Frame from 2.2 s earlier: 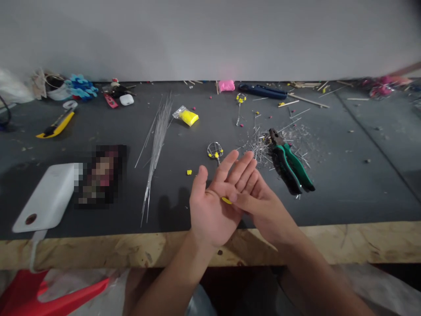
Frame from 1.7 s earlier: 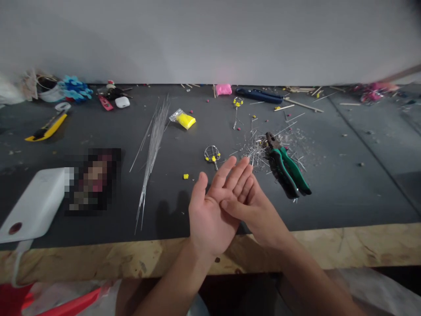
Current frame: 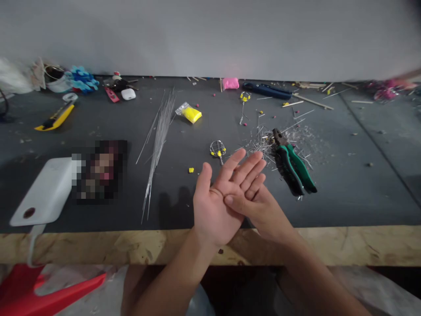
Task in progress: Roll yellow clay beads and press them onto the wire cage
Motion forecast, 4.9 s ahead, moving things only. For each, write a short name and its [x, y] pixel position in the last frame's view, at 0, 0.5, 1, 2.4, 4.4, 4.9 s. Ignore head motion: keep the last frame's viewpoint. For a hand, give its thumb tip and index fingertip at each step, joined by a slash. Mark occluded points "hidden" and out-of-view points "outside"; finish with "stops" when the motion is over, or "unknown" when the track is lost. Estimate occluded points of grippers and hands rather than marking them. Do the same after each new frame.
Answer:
left hand: [207, 162]/[244, 150] [208, 165]/[245, 146] [197, 158]/[239, 142] [188, 158]/[220, 139] [197, 168]/[250, 143] [203, 158]/[235, 140]
right hand: [226, 197]/[226, 171] [228, 199]/[244, 156] [228, 200]/[241, 159] [230, 196]/[247, 162] [239, 203]/[237, 159] [241, 185]/[241, 162]

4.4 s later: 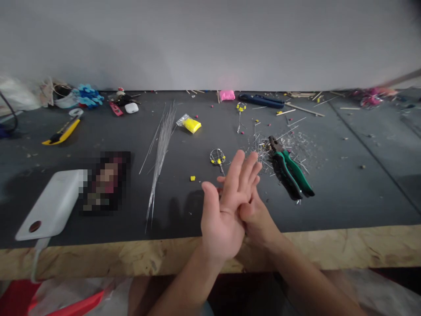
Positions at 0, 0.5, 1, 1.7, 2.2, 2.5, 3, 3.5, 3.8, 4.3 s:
small yellow clay piece: hidden [232, 201] [230, 200] [226, 199] [224, 199] [227, 201] [227, 206] [230, 211] stops
left hand: [201, 177]/[248, 153] [206, 167]/[234, 149] [200, 168]/[240, 150] [197, 166]/[231, 147] [191, 164]/[222, 143] [193, 165]/[230, 143] [186, 167]/[224, 143] [182, 170]/[229, 142] [181, 172]/[227, 143] [181, 174]/[228, 143]
right hand: [240, 208]/[237, 167] [242, 191]/[241, 169] [229, 198]/[239, 176] [230, 203]/[227, 178] [229, 203]/[231, 176] [232, 201]/[232, 182] [234, 209]/[235, 181] [235, 210]/[237, 182] [233, 214]/[239, 184] [234, 217]/[239, 186]

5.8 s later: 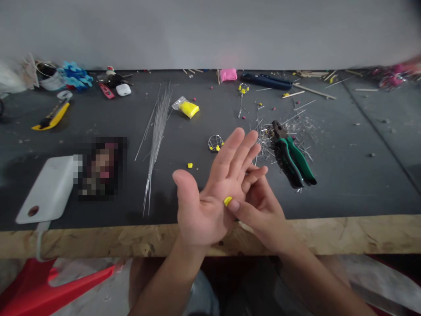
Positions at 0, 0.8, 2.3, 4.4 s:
small yellow clay piece: [228, 201] [234, 203] [272, 226] [194, 153]
right hand: [225, 205]/[235, 170] [232, 215]/[241, 170] [296, 244]/[268, 223] [218, 194]/[212, 193]

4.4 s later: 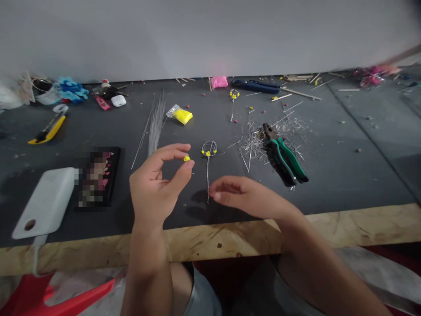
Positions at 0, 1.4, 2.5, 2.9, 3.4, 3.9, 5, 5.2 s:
small yellow clay piece: [187, 159] [180, 157] [212, 181] [218, 179] stops
wire cage with stem and yellow beads: [209, 151] [219, 180] [224, 184] stops
left hand: [190, 162]/[188, 159] [185, 160]/[185, 157] [210, 184]/[211, 184] [216, 182]/[217, 183] stops
right hand: [213, 197]/[208, 196] [227, 169]/[235, 173] [239, 175]/[238, 175] [233, 178]/[231, 178] stops

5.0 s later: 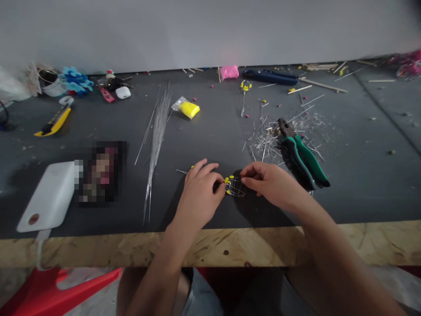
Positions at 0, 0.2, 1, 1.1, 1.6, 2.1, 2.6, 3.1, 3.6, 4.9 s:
left hand: [223, 182]/[223, 186] [222, 182]/[223, 186] [222, 184]/[223, 184] [222, 184]/[224, 184] [222, 183]/[224, 183] [223, 182]/[224, 184] [223, 182]/[224, 184] [222, 183]/[223, 185] [221, 183]/[222, 185] [180, 178]/[183, 174]
right hand: [243, 179]/[241, 180] [243, 180]/[242, 180] [237, 184]/[226, 175] [236, 184]/[225, 176] [234, 182]/[225, 178] [235, 181]/[226, 178] [235, 181]/[228, 180] [235, 182]/[228, 180] [235, 181]/[228, 180] [255, 184]/[253, 167]

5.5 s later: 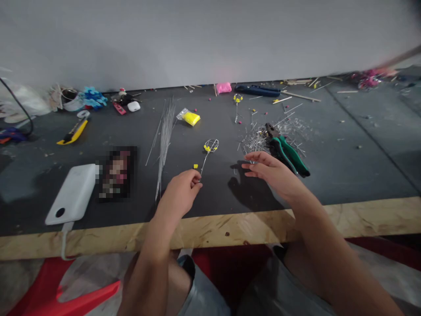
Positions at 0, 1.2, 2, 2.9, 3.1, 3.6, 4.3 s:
wire cage with stem and yellow beads: [210, 147] [215, 136] stops
small yellow clay piece: [195, 166] [195, 166] hidden [235, 175] [235, 174] [235, 177] [210, 165]
left hand: [200, 183]/[202, 182] [218, 176]/[220, 171] [232, 181]/[238, 179] [235, 178]/[240, 176] [235, 177]/[240, 176] [233, 180]/[240, 178] [211, 167]/[213, 162]
right hand: [249, 163]/[246, 159] [245, 165]/[242, 161] [233, 174]/[233, 178] [237, 173]/[236, 179] [238, 173]/[238, 180] [240, 177]/[240, 181] [244, 177]/[247, 181]

